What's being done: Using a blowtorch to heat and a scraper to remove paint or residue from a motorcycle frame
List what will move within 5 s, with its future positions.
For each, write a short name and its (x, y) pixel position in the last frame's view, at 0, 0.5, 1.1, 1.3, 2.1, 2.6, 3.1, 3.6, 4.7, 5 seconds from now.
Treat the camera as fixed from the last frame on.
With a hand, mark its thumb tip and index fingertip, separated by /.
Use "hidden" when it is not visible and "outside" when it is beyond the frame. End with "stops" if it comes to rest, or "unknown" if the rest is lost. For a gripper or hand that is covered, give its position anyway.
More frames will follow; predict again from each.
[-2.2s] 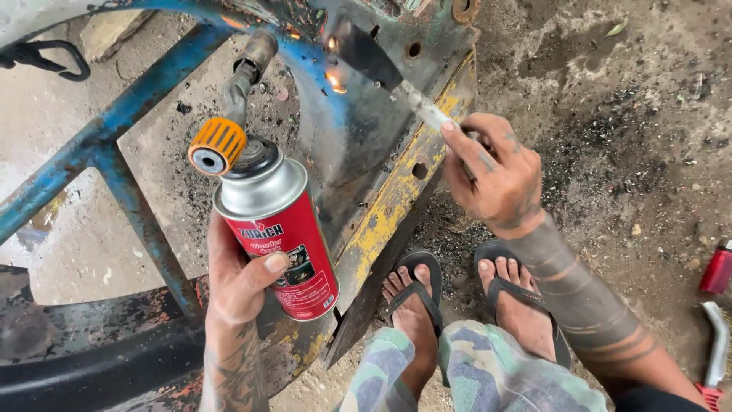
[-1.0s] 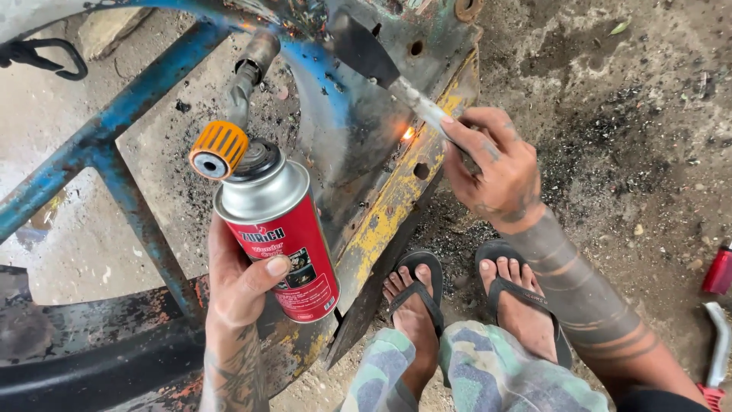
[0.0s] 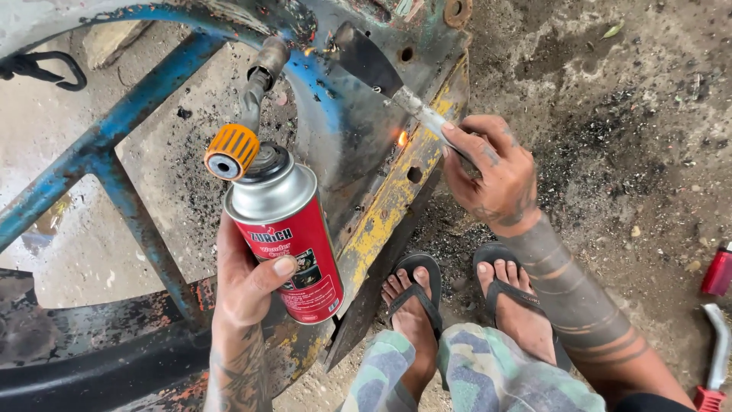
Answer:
red gas canister blowtorch: (282, 229) (284, 217) (276, 210) (267, 223) (284, 230) (299, 204) (300, 206) (300, 208) (304, 199) (308, 201)
metal paint scraper: (409, 101) (413, 99) (440, 111) (442, 111) (448, 89) (400, 90) (382, 71) (399, 92) (375, 55) (369, 49)
left hand: (289, 261)/(265, 184) (296, 257)/(277, 179) (276, 236)/(265, 147) (269, 240)/(260, 158) (288, 251)/(278, 171) (307, 229)/(291, 165) (305, 228)/(266, 161) (306, 239)/(270, 166) (311, 231)/(271, 166) (313, 232)/(278, 162)
right hand: (451, 145)/(442, 130) (457, 146)/(448, 128) (480, 161)/(474, 135) (478, 151)/(477, 130) (484, 137)/(482, 118) (436, 138)/(432, 119) (420, 121)/(414, 102) (431, 134)/(433, 115) (415, 112)/(415, 87) (398, 92)/(397, 65)

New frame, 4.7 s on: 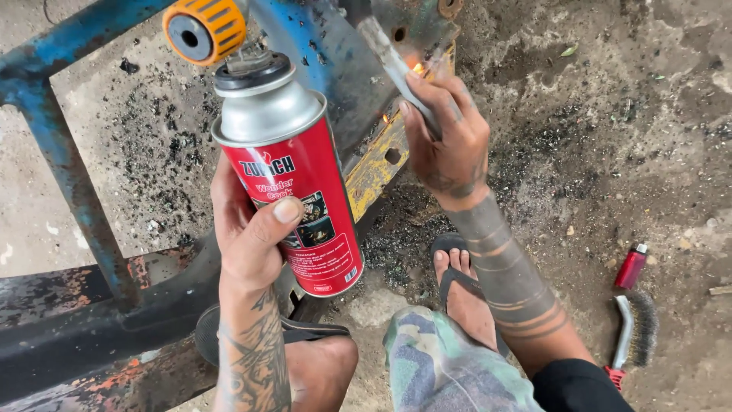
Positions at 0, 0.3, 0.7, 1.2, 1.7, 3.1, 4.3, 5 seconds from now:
red gas canister blowtorch: (284, 177) (290, 180) (273, 178) (249, 176) (232, 161) (240, 123) (222, 150) (196, 167)
metal paint scraper: (376, 38) (374, 29) (381, 25) (375, 31) (366, 30) (405, 25) (416, 18) (357, 49)
left hand: (290, 212)/(248, 136) (295, 213)/(258, 134) (276, 214)/(237, 136) (255, 217)/(214, 130) (235, 209)/(184, 109) (224, 165)/(190, 66) (211, 199)/(152, 73) (192, 229)/(136, 94)
right hand: (406, 104)/(413, 78) (394, 80)/(401, 52) (392, 64)/(401, 34) (394, 77)/(397, 51) (396, 90)/(400, 66) (387, 30)/outside outside (394, 106)/(398, 77)

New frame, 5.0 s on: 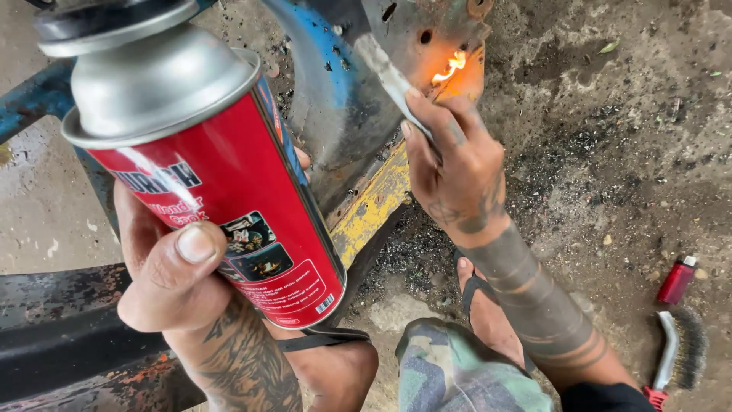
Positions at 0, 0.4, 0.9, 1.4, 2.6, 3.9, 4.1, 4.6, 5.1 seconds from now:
red gas canister blowtorch: (212, 177) (195, 183) (190, 145) (232, 175) (320, 210) (322, 206) (322, 210) (321, 213) (316, 210)
metal paint scraper: (373, 55) (384, 34) (401, 27) (395, 72) (423, 88) (432, 112) (407, 97) (426, 124) (427, 125)
left hand: (206, 239)/(156, 106) (191, 251)/(148, 109) (187, 224)/(130, 85) (231, 234)/(178, 115) (329, 248)/(302, 155) (328, 235)/(307, 166) (328, 240)/(308, 167) (327, 242)/(307, 166) (320, 244)/(297, 167)
right hand: (410, 112)/(414, 83) (421, 98)/(422, 67) (425, 90)/(432, 58) (425, 128)/(430, 104) (461, 138)/(464, 119) (461, 157)/(457, 142) (443, 148)/(440, 133) (457, 165)/(452, 150) (451, 166)/(448, 149)

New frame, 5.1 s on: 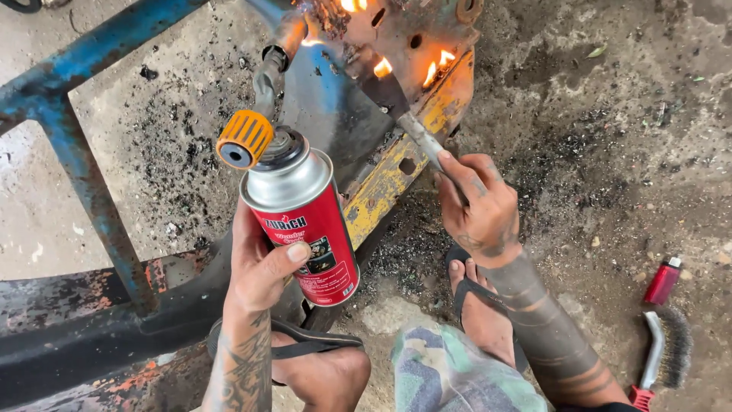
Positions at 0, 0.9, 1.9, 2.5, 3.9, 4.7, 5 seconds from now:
red gas canister blowtorch: (297, 215) (295, 219) (295, 229) (300, 247) (324, 247) (326, 243) (326, 239)
metal paint scraper: (412, 125) (393, 118) (377, 97) (398, 126) (401, 123) (401, 119) (366, 77)
left hand: (302, 250)/(277, 170) (300, 252)/(275, 175) (300, 261)/(280, 183) (306, 280)/(275, 197) (327, 272)/(307, 203) (333, 270)/(319, 200) (330, 268)/(318, 202)
right hand: (436, 167)/(433, 150) (427, 163)/(419, 151) (413, 152)/(406, 139) (430, 172)/(423, 158) (429, 170)/(427, 155) (428, 166)/(425, 151) (403, 138)/(397, 121)

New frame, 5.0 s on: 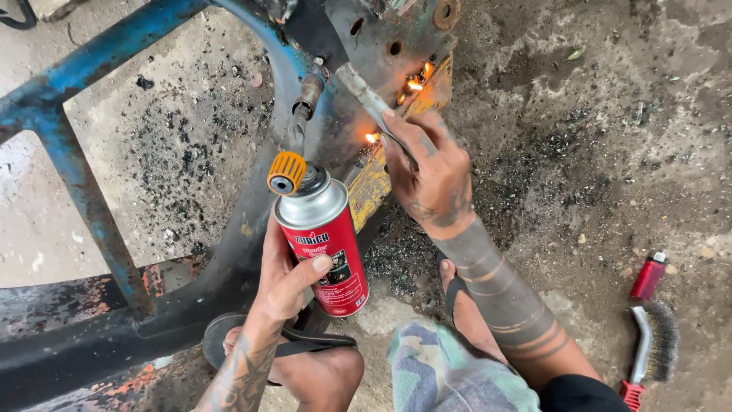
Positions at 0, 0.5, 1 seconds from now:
metal paint scraper: (353, 80) (370, 82) (356, 57)
left hand: (324, 266)/(311, 203) (324, 267)/(306, 196) (314, 259)/(287, 187)
right hand: (391, 138)/(384, 122) (406, 141)/(404, 128) (396, 122)/(395, 107)

